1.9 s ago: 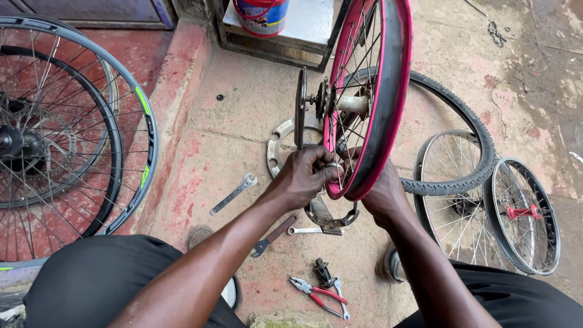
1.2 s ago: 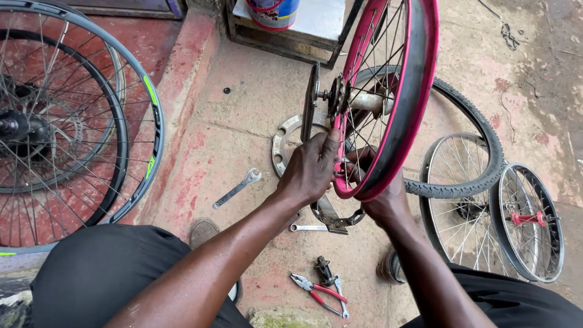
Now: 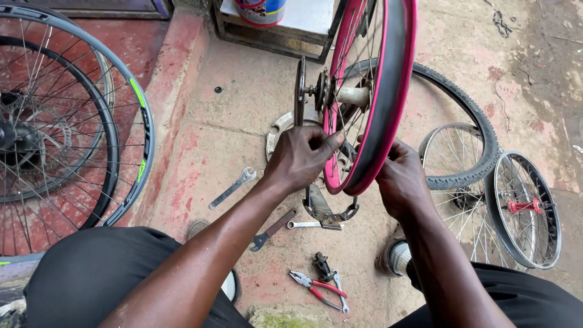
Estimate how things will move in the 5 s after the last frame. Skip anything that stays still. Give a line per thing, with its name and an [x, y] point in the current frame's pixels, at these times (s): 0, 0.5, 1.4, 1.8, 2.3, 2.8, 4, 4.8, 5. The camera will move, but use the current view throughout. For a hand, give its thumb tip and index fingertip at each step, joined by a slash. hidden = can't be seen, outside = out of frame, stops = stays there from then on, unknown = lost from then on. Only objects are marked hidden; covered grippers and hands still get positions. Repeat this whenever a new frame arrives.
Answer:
round metal spoke wrench: [355, 153] [351, 155] [345, 160] [346, 160] [345, 160] [345, 160] [343, 161] [340, 163] [339, 162]
left hand: [337, 133]/[328, 152] [328, 148]/[330, 139] [329, 145]/[331, 144] stops
right hand: [360, 147]/[362, 139] [348, 159]/[348, 148] [342, 152]/[341, 142] [340, 158]/[343, 147] [340, 159]/[343, 147] [340, 159]/[344, 147] [332, 163]/[339, 150] [339, 167]/[348, 166] [346, 171]/[351, 170]

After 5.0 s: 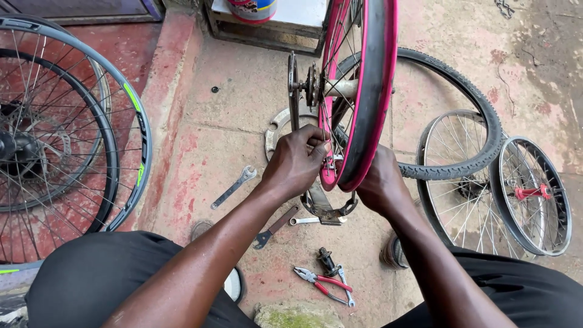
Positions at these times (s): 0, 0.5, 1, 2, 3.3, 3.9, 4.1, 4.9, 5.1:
pink-rimmed bicycle wheel: [355, 87] [367, 82] [364, 83] [363, 81] [354, 87] [358, 86] [358, 87] [348, 87] [348, 87]
red-handled pliers: [320, 281] [320, 281] [320, 281] [320, 281] [320, 281] [320, 281] [320, 281] [315, 291] [330, 287]
round metal spoke wrench: [335, 159] [338, 160] [344, 152] hidden [433, 150] [349, 226] [322, 239] [295, 244] [295, 244]
left hand: [325, 145]/[327, 140] [326, 142]/[325, 145] [323, 139]/[324, 142] [335, 135]/[332, 155] [332, 107]/[355, 118] [347, 144]/[341, 164] [340, 153]/[337, 173] [302, 249]/[304, 264] [301, 246]/[301, 256]
right hand: [342, 167]/[349, 166] [343, 157]/[353, 154] [354, 148]/[352, 139] [368, 131]/[369, 131] [445, 137]/[443, 133] [346, 229]/[353, 228] [320, 240]/[321, 241] [302, 267]/[306, 257] [308, 272]/[314, 260]

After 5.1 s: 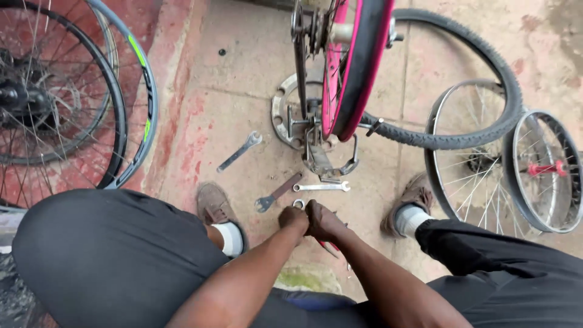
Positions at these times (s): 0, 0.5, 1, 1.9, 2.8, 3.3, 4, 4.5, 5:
pink-rimmed bicycle wheel: [355, 36] [355, 36] [351, 24] [357, 22] [353, 27] [361, 35] [357, 29] [357, 37] [359, 36]
red-handled pliers: [328, 246] hidden hidden hidden [233, 242] [214, 212] hidden [277, 295] [290, 256]
left hand: [302, 209]/[302, 219] [287, 100]/[308, 99] [290, 55]/[343, 49] [298, 49]/[347, 64] [334, 23]/[332, 76] [347, 40]/[362, 75] [323, 30]/[344, 26] [331, 42]/[363, 93] [342, 59]/[354, 90]
right hand: [307, 233]/[314, 222] [314, 235]/[300, 229] [313, 240]/[293, 226] [328, 230]/[298, 189] [287, 179]/[265, 154] [272, 160]/[255, 171] [285, 197]/[262, 181] [307, 201]/[281, 189] [325, 202]/[283, 192]

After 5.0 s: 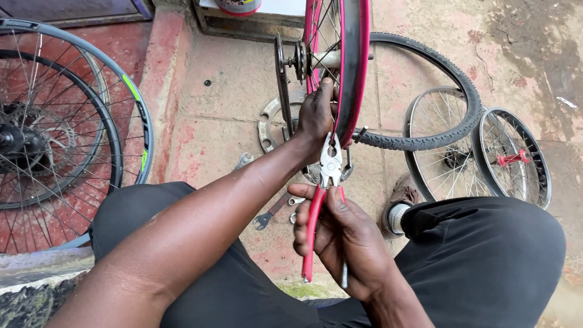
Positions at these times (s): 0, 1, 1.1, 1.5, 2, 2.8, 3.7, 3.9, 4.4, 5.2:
pink-rimmed bicycle wheel: [336, 58] [334, 53] [334, 50] [333, 49] [336, 51] [336, 45] [337, 50] [337, 48] [334, 50] [326, 55]
red-handled pliers: [327, 193] [328, 194] [331, 191] [339, 190] [344, 194] [344, 191] [341, 197] [341, 194] [325, 191] [308, 190]
left hand: [327, 76]/[340, 101] [326, 85]/[332, 111] [326, 81]/[338, 110] [325, 84]/[340, 107] [330, 88]/[330, 106] [332, 84]/[332, 111] [341, 98]/[342, 114] [341, 96]/[339, 109] [341, 103]/[342, 118] [331, 101]/[325, 117]
right hand: [331, 190]/[292, 189] [329, 191]/[292, 197] [333, 188]/[297, 199] [333, 191]/[310, 204] [338, 192]/[308, 203] [347, 187]/[306, 199] [353, 209]/[319, 194] [358, 211]/[318, 191] [329, 205]/[301, 182] [305, 183]/[283, 199]

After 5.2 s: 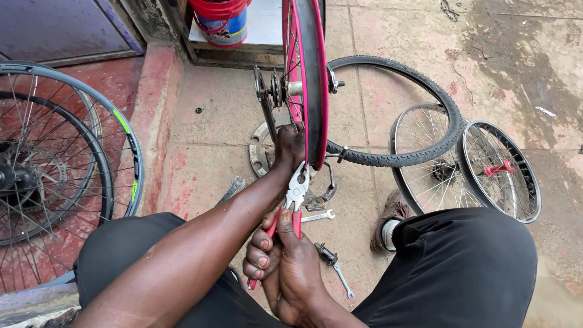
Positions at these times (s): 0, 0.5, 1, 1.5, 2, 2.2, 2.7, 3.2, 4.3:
left hand: [313, 126]/[309, 140] [309, 136]/[308, 147] [318, 126]/[310, 142] [308, 127]/[305, 143] [313, 128]/[307, 143] [311, 132]/[304, 144] [316, 123]/[319, 147] [318, 117]/[331, 131] [311, 118]/[311, 140]
right hand: [287, 209]/[266, 225] [285, 212]/[257, 217] [279, 206]/[263, 225] [278, 214]/[249, 214] [284, 209]/[257, 221] [286, 224]/[254, 226] [285, 219]/[259, 217] [272, 213]/[244, 211] [277, 205]/[249, 212]

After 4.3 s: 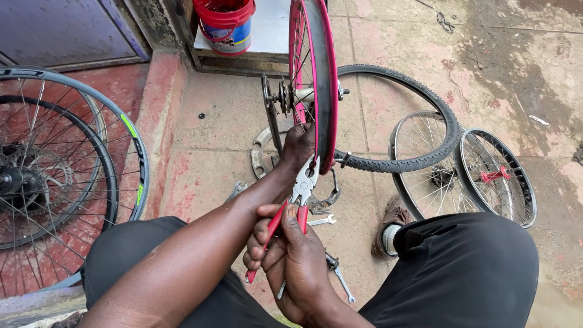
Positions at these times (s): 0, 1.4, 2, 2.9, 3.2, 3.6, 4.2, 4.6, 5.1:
red-handled pliers: [295, 208] [326, 235] [305, 234] [297, 223] [298, 216] [290, 208] [293, 221] [308, 221] [323, 224]
left hand: [317, 123]/[318, 144] [319, 126]/[326, 132] [290, 103]/[293, 121] [288, 110]/[306, 127] [293, 98]/[311, 122] [303, 116]/[303, 129] [291, 106]/[280, 138] [298, 120]/[296, 142] [305, 128]/[301, 133]
right hand: [289, 206]/[261, 212] [319, 236]/[292, 231] [295, 238]/[272, 233] [290, 235]/[277, 209] [291, 226]/[273, 205] [286, 218]/[263, 206] [289, 228]/[270, 215] [306, 231]/[284, 226] [321, 237]/[298, 222]

